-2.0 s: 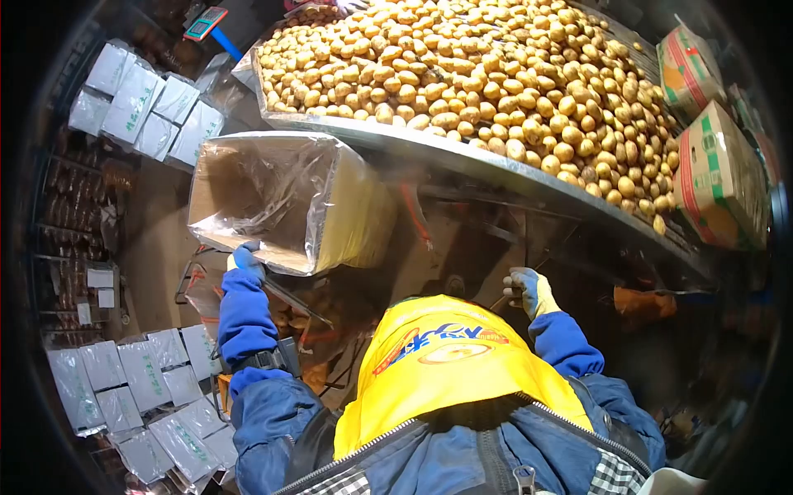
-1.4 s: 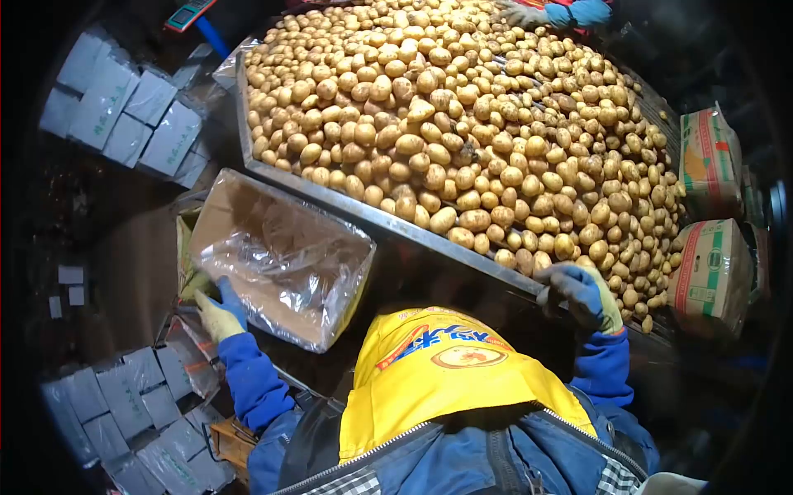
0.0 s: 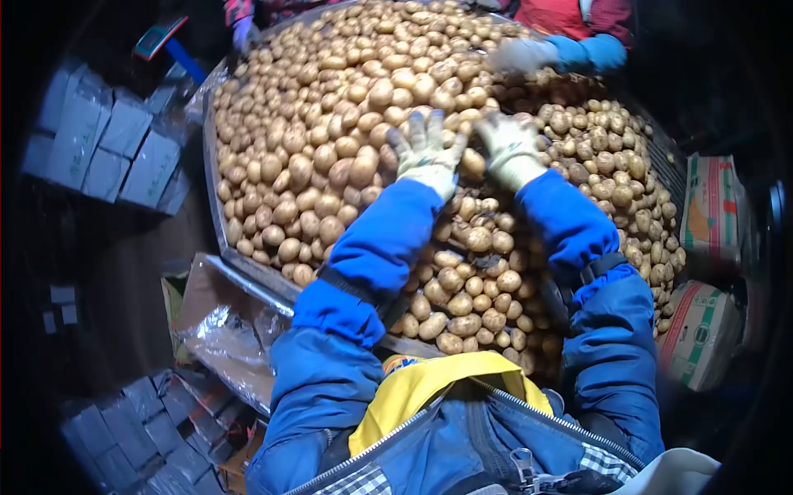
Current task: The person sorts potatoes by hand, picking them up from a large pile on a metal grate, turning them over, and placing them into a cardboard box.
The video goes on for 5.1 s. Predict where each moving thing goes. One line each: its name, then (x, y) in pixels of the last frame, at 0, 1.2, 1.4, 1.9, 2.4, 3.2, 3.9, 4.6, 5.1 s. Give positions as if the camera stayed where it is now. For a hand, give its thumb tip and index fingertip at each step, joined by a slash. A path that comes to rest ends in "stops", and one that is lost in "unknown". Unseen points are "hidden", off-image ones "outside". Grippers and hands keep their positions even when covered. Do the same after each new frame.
thin dry plant stem: hidden hidden hidden hidden (480, 231) (480, 231) (475, 232) (470, 243) (466, 254)
left hand: (453, 175)/(459, 140) (406, 280)/(397, 243) (417, 273)/(439, 241) (406, 151)/(410, 124) (371, 206)/(359, 174) (393, 268)/(385, 243) (421, 273)/(415, 251) (429, 266)/(426, 247) (432, 247)/(461, 241)
right hand: (487, 156)/(478, 123) (498, 306)/(479, 283) (501, 268)/(483, 252) (477, 246)/(458, 234) (501, 193)/(503, 176) (506, 238)/(510, 228) (493, 265)/(478, 237) (493, 222)/(488, 207) (448, 308)/(437, 286)

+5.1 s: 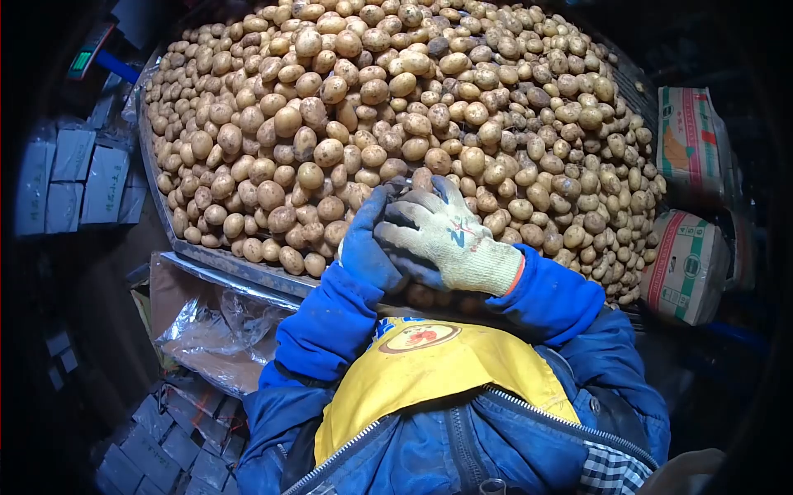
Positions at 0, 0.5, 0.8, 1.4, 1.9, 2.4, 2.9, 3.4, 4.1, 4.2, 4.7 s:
thin dry plant stem: (394, 188) (360, 250) (231, 407) (220, 454) hidden hidden hidden hidden hidden hidden hidden
left hand: (376, 193)/(407, 181) (359, 232)/(367, 205) (251, 365)/(243, 348) (224, 456)/(219, 449) (193, 442)/(194, 442) (231, 292)/(199, 270) (439, 238)/(461, 190) (364, 142)/(365, 114) (389, 162)/(410, 123) (372, 152)/(394, 116) (327, 135)/(320, 103)
right hand: (405, 258)/(388, 235) (457, 261)/(440, 243) (408, 252)/(393, 238) (345, 253)/(327, 242) (344, 246)/(325, 235) (460, 266)/(453, 226) (508, 233)/(511, 189) (422, 152)/(412, 115) (495, 207)/(499, 189) (508, 222)/(505, 208) (512, 125)/(493, 95)

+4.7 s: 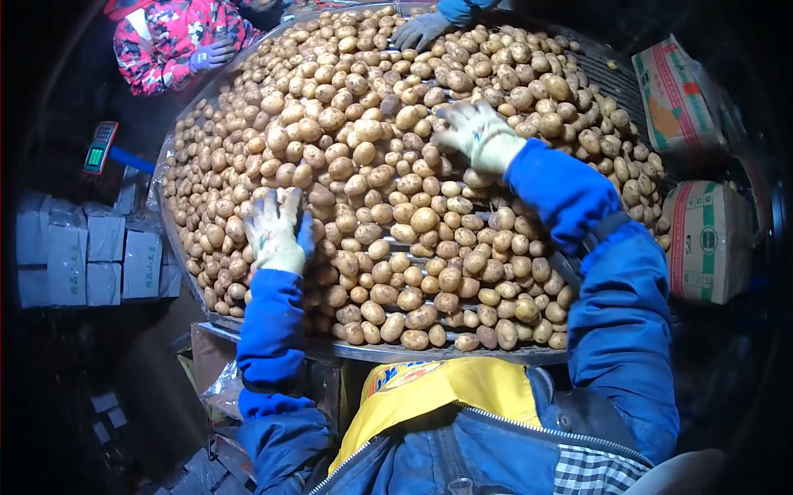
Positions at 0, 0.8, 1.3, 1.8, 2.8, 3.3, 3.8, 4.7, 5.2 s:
oval tan potato: hidden hidden hidden hidden hidden hidden (383, 227) (338, 324) (357, 326)
left hand: (306, 216)/(294, 190) (336, 212)/(340, 185) (333, 241)/(324, 227) (395, 301)/(394, 284) (356, 282)/(350, 267) (343, 298)/(336, 284) (332, 288)/(352, 270) (319, 303)/(338, 285) (351, 300)/(368, 284)
right hand: (469, 161)/(444, 138) (427, 133)/(429, 119) (446, 264)/(448, 256) (441, 288)/(414, 272) (427, 256)/(431, 229) (411, 230)/(410, 219) (388, 251)/(395, 217) (425, 288)/(415, 271) (422, 328)/(413, 310)

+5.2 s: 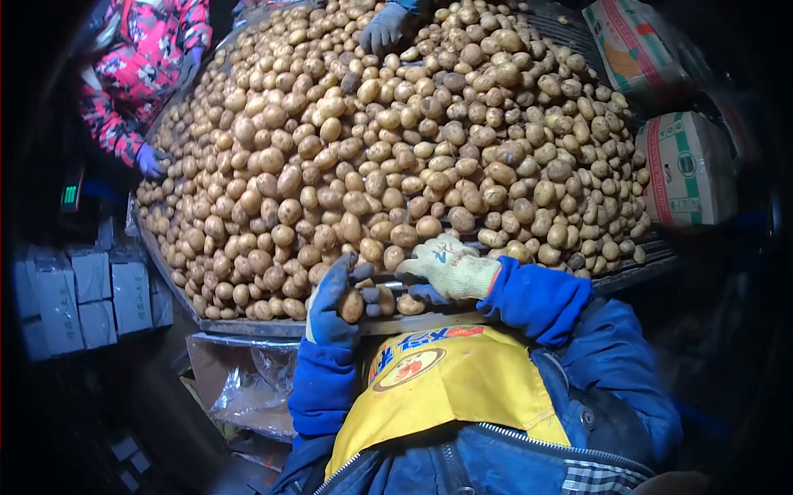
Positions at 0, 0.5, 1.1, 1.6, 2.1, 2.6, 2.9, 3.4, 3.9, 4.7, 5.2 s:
oval tan potato: (351, 304) (384, 306) (375, 295) (288, 382) (294, 368) (299, 356) (299, 356) (299, 356) hidden hidden hidden
plump tan potato: hidden (397, 276) (380, 262) (269, 356) (278, 362) (286, 366) (286, 366) (286, 366) hidden hidden hidden
blemished brown potato: (511, 153) (511, 153) (484, 152) (376, 205) (291, 320) (288, 427) (293, 449) (261, 489) hidden hidden hidden
left hand: (337, 269)/(352, 252) (379, 259)/(406, 239) (347, 249)/(378, 231) (240, 374)/(245, 343) (286, 343)/(278, 320) (263, 434)/(269, 418) (277, 465)/(274, 447) (257, 494)/(251, 481) (342, 316)/(318, 287) (343, 230)/(347, 215) (286, 211)/(277, 183)
right hand: (416, 290)/(403, 274) (453, 233)/(447, 213) (492, 170)/(483, 134) (379, 213)/(354, 199) (301, 336)/(279, 291) (328, 296)/(307, 280) (326, 291)/(307, 273) (325, 293)/(307, 276) (433, 262)/(422, 225) (356, 238)/(372, 186) (454, 182)/(468, 148)

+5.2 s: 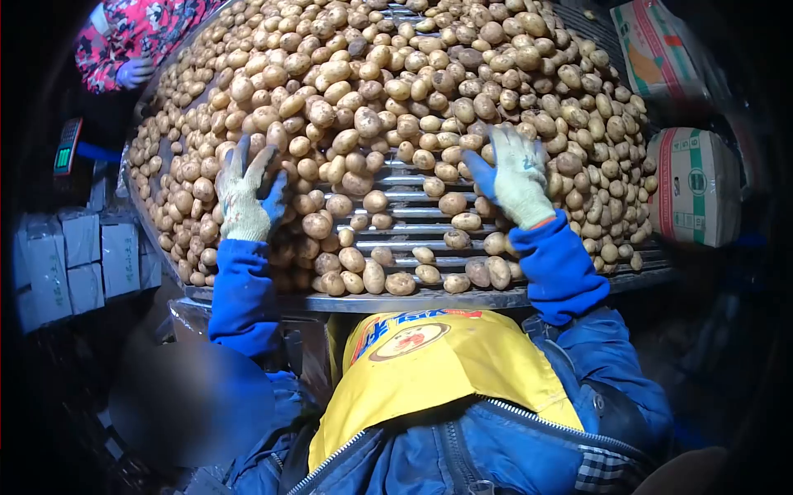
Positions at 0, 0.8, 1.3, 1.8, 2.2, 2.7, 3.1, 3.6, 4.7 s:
small round potato: hidden hidden hidden hidden hidden hidden (396, 258) hidden (318, 242)
small tan potato: hidden hidden hidden hidden hidden hidden hidden (415, 220) (336, 242)
left hand: (279, 176)/(271, 147) (356, 248)/(349, 225) (358, 246)/(353, 225) (364, 249)/(361, 226) (340, 244)/(339, 225) (352, 241)/(371, 229) (372, 224)/(408, 233) (389, 208)/(426, 208) (298, 208)/(341, 217)
right hand: (459, 162)/(478, 128) (478, 219)/(499, 183) (502, 251)/(513, 215) (407, 243)/(402, 210) (476, 224)/(470, 209) (475, 229)/(479, 212) (479, 196)/(487, 179) (424, 234)/(429, 194) (436, 198)/(446, 176)

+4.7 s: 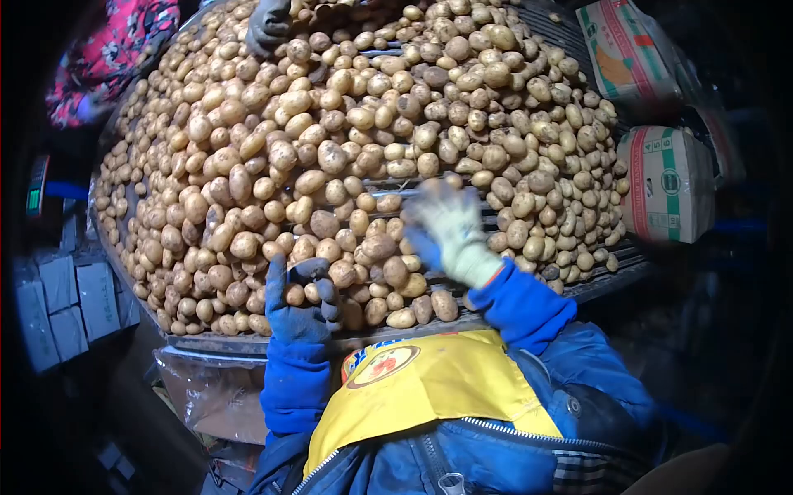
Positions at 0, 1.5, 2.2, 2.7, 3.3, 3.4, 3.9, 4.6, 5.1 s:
small round potato: (295, 295) (357, 265) (321, 268) (306, 278) (308, 267) (307, 265) (309, 264) (179, 391) hidden
small tan potato: (313, 292) (371, 259) (318, 244) (309, 249) (309, 241) (304, 241) (305, 229) (165, 383) hidden
small oval yellow potato: hidden (407, 190) (345, 251) (323, 297) (327, 286) (327, 283) (336, 273) (201, 400) hidden
small pale potato: hidden hidden hidden hidden hidden (365, 177) (321, 243) (183, 387) hidden
left hand: (270, 260)/(315, 268) (336, 238)/(377, 227) (287, 241)/(326, 218) (284, 242)/(317, 227) (284, 232)/(318, 220) (281, 232)/(317, 219) (282, 228)/(316, 214) (165, 395)/(165, 371) (163, 433)/(169, 422)
right hand: (409, 233)/(416, 208) (430, 221)/(421, 199) (385, 195)/(375, 172) (376, 180)/(372, 151) (373, 174)/(375, 161) (362, 183)/(369, 164) (329, 233)/(330, 207) (323, 235)/(312, 217) (334, 224)/(326, 203)

